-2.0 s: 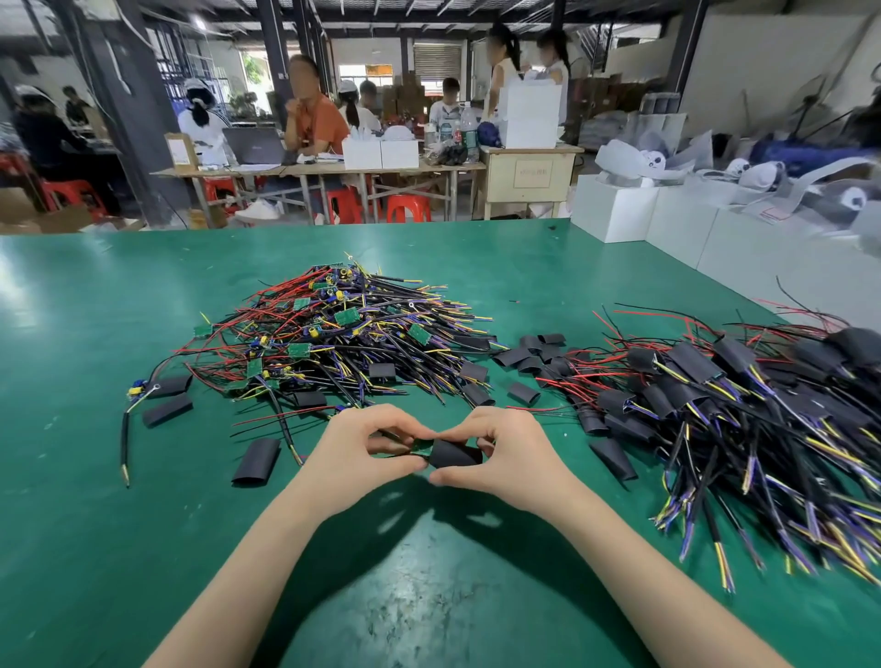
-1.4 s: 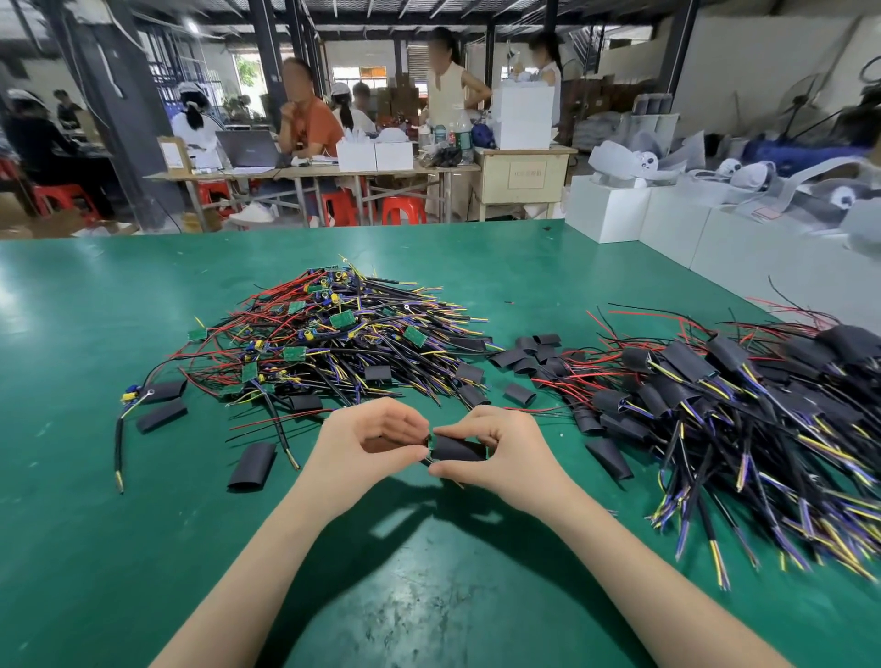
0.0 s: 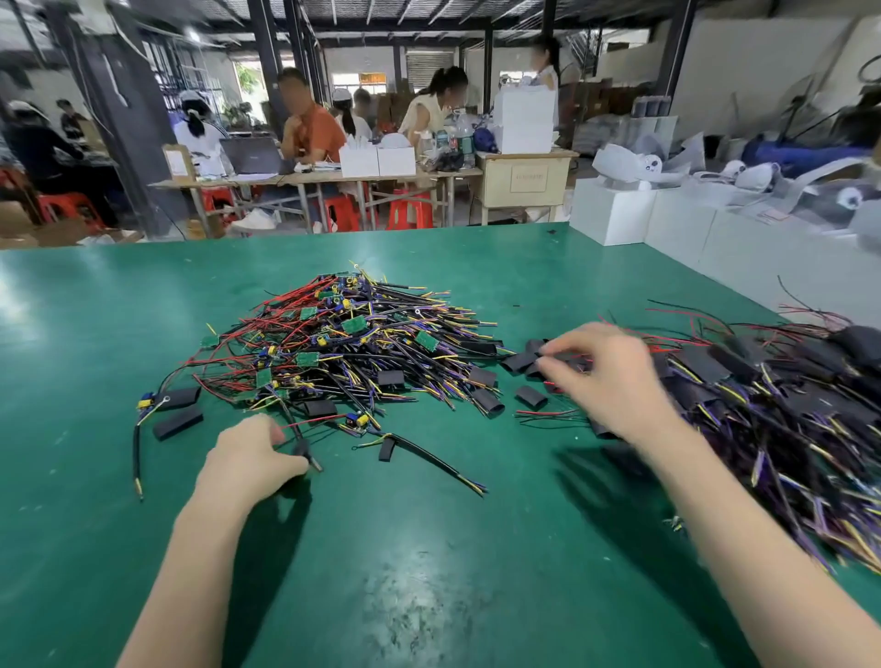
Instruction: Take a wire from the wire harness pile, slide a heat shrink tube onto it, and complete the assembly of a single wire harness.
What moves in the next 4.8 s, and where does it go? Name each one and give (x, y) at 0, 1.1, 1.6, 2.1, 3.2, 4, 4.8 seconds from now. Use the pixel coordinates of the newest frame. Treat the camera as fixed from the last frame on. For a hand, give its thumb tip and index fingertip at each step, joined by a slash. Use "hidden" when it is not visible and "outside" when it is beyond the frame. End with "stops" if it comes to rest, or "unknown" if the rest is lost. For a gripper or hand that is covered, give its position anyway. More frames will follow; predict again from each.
wire harness with circuit board: (372, 428) (366, 431) (363, 416) (385, 438) (430, 448) (426, 440) (433, 446)
black heat shrink tube: hidden (467, 481) (536, 397) (497, 436) (467, 448) (465, 443) (463, 453)
left hand: (301, 464)/(282, 443) (377, 438)/(382, 432) (376, 426)/(380, 418) (409, 442)/(414, 433) (433, 446)/(428, 440) (436, 449)/(427, 435) (438, 451)/(431, 439)
right hand: (543, 362)/(544, 355) (470, 500)/(466, 477) (544, 415)/(533, 398) (500, 451)/(495, 427) (471, 459)/(463, 429) (469, 455)/(459, 432) (464, 468)/(451, 451)

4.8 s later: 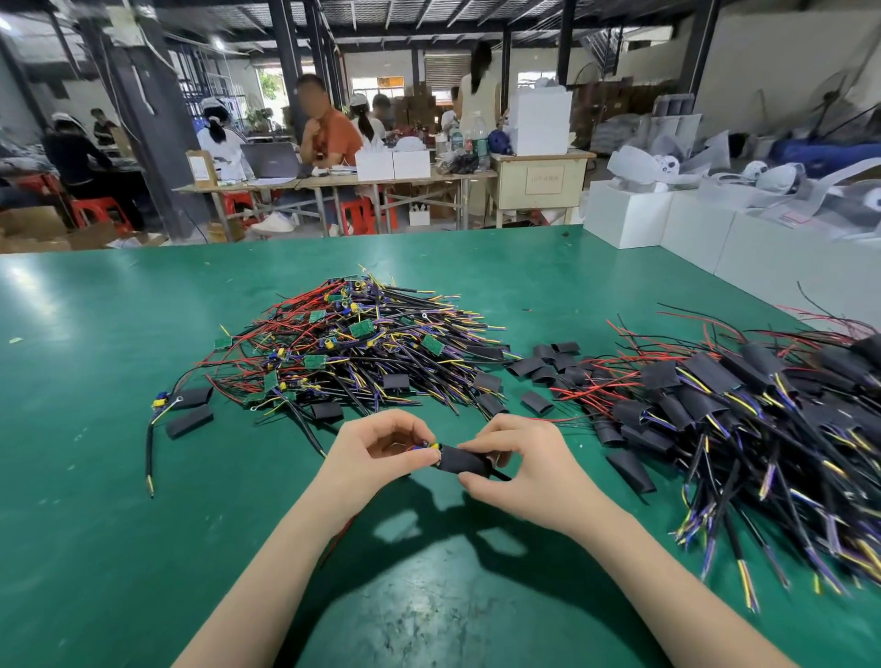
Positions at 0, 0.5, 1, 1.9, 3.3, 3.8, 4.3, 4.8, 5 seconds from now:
wire harness with circuit board: (432, 452) (440, 453) (460, 433) hidden hidden hidden hidden hidden hidden
black heat shrink tube: (463, 460) (464, 457) (475, 436) hidden hidden hidden hidden hidden hidden
wire harness with circuit board: hidden hidden hidden hidden (354, 413) (351, 416) (357, 419) (365, 432) (383, 445)
black heat shrink tube: (490, 405) (490, 405) (490, 405) (490, 405) (502, 405) (504, 433) (509, 411) (517, 415) (492, 449)
wire harness with circuit board: hidden hidden hidden (290, 416) (260, 444) stops
left hand: (437, 457)/(430, 445) (432, 458)/(432, 428) (427, 441)/(430, 429) (293, 444)/(304, 423) (356, 409)/(357, 421) (352, 410)/(360, 427) (352, 414)/(362, 433) (362, 427)/(368, 445) (386, 441)/(396, 454)
right hand: (463, 475)/(451, 457) (465, 474)/(455, 452) (472, 450)/(467, 426) (490, 397)/(508, 383) (506, 409)/(503, 407) (501, 443)/(525, 438) (499, 425)/(502, 363) (505, 427)/(504, 365) (483, 460)/(465, 394)

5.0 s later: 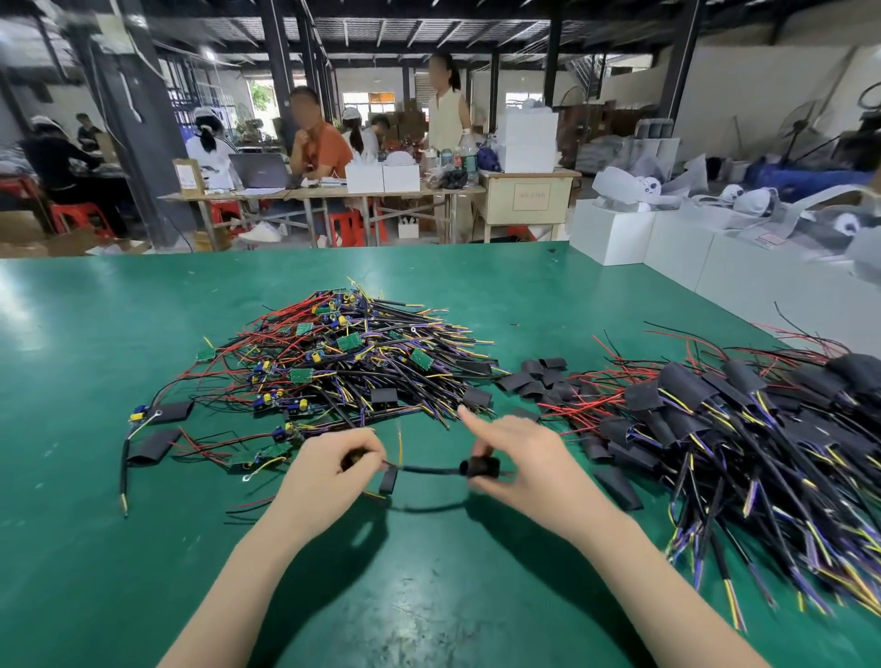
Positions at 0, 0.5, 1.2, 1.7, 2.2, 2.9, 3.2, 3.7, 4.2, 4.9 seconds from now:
wire harness with circuit board: (369, 461) (398, 484) (408, 499) (408, 492) (412, 493) (405, 508) (410, 487) (412, 475) (424, 477) (424, 480)
black heat shrink tube: (480, 467) (459, 497) (454, 506) (459, 506) (453, 504) (444, 487) (452, 478) stops
left hand: (372, 457)/(382, 470) (413, 488)/(417, 483) (455, 513)/(426, 507) (424, 494)/(429, 500) (431, 480)/(432, 499) (438, 467)/(428, 478) (405, 499)/(403, 485) (406, 464)/(414, 469) (419, 467)/(428, 466) (423, 498)/(425, 465)
right hand: (471, 477)/(454, 409) (430, 514)/(435, 454) (451, 517)/(446, 495) (454, 516)/(454, 490) (455, 514)/(456, 497) (442, 502)/(426, 477) (447, 497)/(435, 466) (442, 500)/(435, 460) (447, 496)/(436, 461) (447, 495)/(439, 457)

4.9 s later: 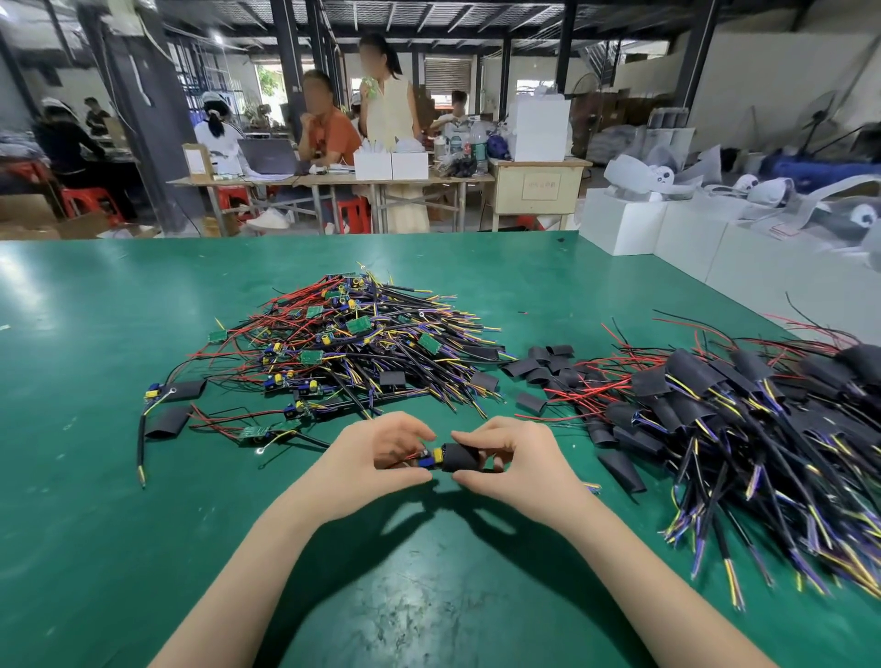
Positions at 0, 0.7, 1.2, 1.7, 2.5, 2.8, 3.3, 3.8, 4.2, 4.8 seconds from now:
wire harness with circuit board: (432, 459) (437, 456) (443, 455) (459, 473) (466, 453) (473, 466) (457, 451) (454, 449) hidden hidden
black heat shrink tube: (461, 457) (462, 459) (472, 458) (476, 473) (482, 452) (481, 463) (469, 451) (462, 449) hidden hidden
left hand: (430, 475)/(433, 444) (431, 468)/(437, 450) (438, 467)/(442, 452) (456, 482)/(459, 464) (453, 461)/(456, 453) (464, 477)/(467, 464) (445, 466)/(441, 448) (441, 460)/(438, 434) (380, 417)/(391, 413) (304, 430)/(303, 405)
right hand: (455, 474)/(446, 437) (455, 478)/(447, 446) (469, 471)/(478, 463) (470, 471)/(473, 467) (478, 458)/(484, 456) (472, 470)/(475, 455) (468, 461)/(459, 421) (456, 458)/(441, 410) (684, 361)/(740, 338) (510, 396)/(521, 382)

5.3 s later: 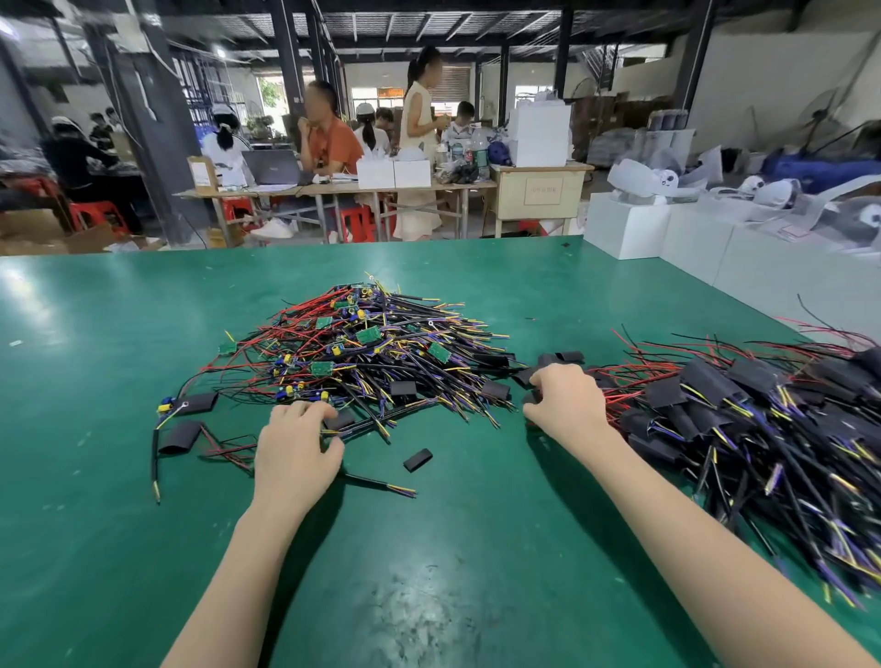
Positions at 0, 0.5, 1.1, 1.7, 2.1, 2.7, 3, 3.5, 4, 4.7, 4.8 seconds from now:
wire harness with circuit board: hidden (325, 418) (317, 406) (349, 405) (380, 423) (406, 452) (450, 473) (462, 476) (460, 480) (464, 470) (464, 471)
black heat shrink tube: (534, 404) (528, 462) (538, 466) (540, 463) (548, 421) (514, 471) (494, 475) (507, 473) (495, 469) stops
left hand: (334, 434)/(333, 419) (331, 419)/(338, 405) (323, 402)/(326, 404) (355, 395)/(364, 418) (386, 417)/(390, 441) (410, 447)/(412, 471) (461, 484)/(464, 460) (438, 483)/(438, 489) (446, 461)/(454, 495) (452, 487)/(452, 463) (452, 482)/(455, 465)
right hand: (536, 403)/(539, 402) (522, 472)/(527, 449) (531, 474)/(532, 460) (533, 467)/(531, 435) (554, 440)/(543, 418) (509, 484)/(504, 463) (489, 489)/(485, 472) (506, 485)/(503, 468) (497, 479)/(489, 464) (496, 492)/(482, 473) (497, 489)/(483, 469)

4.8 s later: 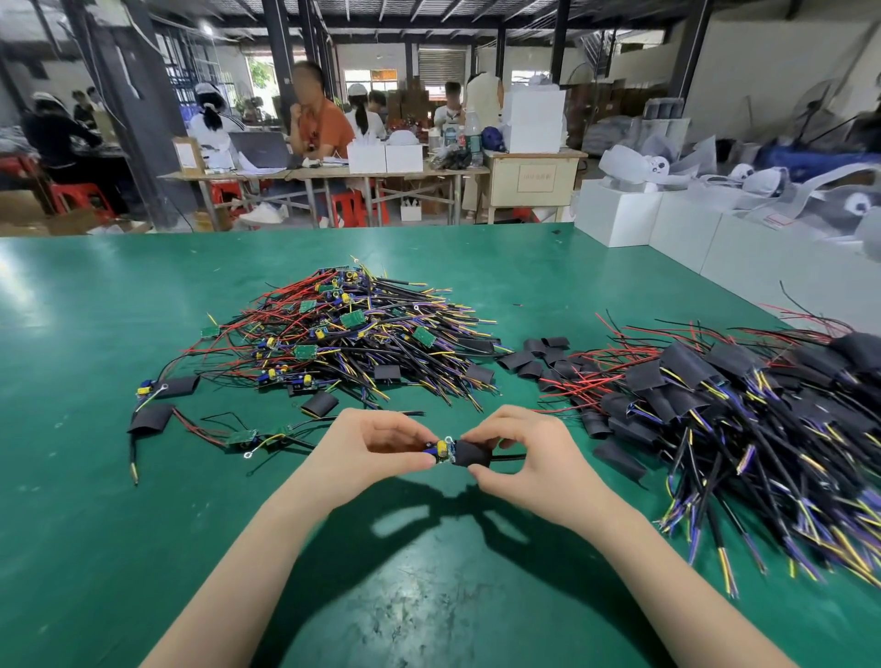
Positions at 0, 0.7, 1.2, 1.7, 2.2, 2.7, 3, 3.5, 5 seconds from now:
wire harness with circuit board: (440, 450) (440, 437) (446, 443) (448, 435) (444, 437) (444, 442) (445, 445) (447, 433) (707, 330)
black heat shrink tube: (471, 453) (465, 448) (469, 453) (478, 438) (474, 437) (472, 441) (470, 447) (470, 434) (715, 333)
left hand: (431, 463)/(434, 446) (430, 444)/(435, 432) (435, 449)/(439, 438) (433, 443)/(437, 431) (436, 451)/(439, 431) (438, 453)/(444, 435) (442, 454)/(450, 433) (442, 448)/(437, 427) (339, 419)/(331, 398)
right hand: (475, 469)/(461, 450) (469, 465)/(456, 438) (462, 468)/(456, 438) (471, 451)/(463, 430) (470, 456)/(469, 393) (467, 458)/(464, 389) (465, 461)/(461, 394) (453, 448)/(476, 442) (724, 347)/(732, 335)

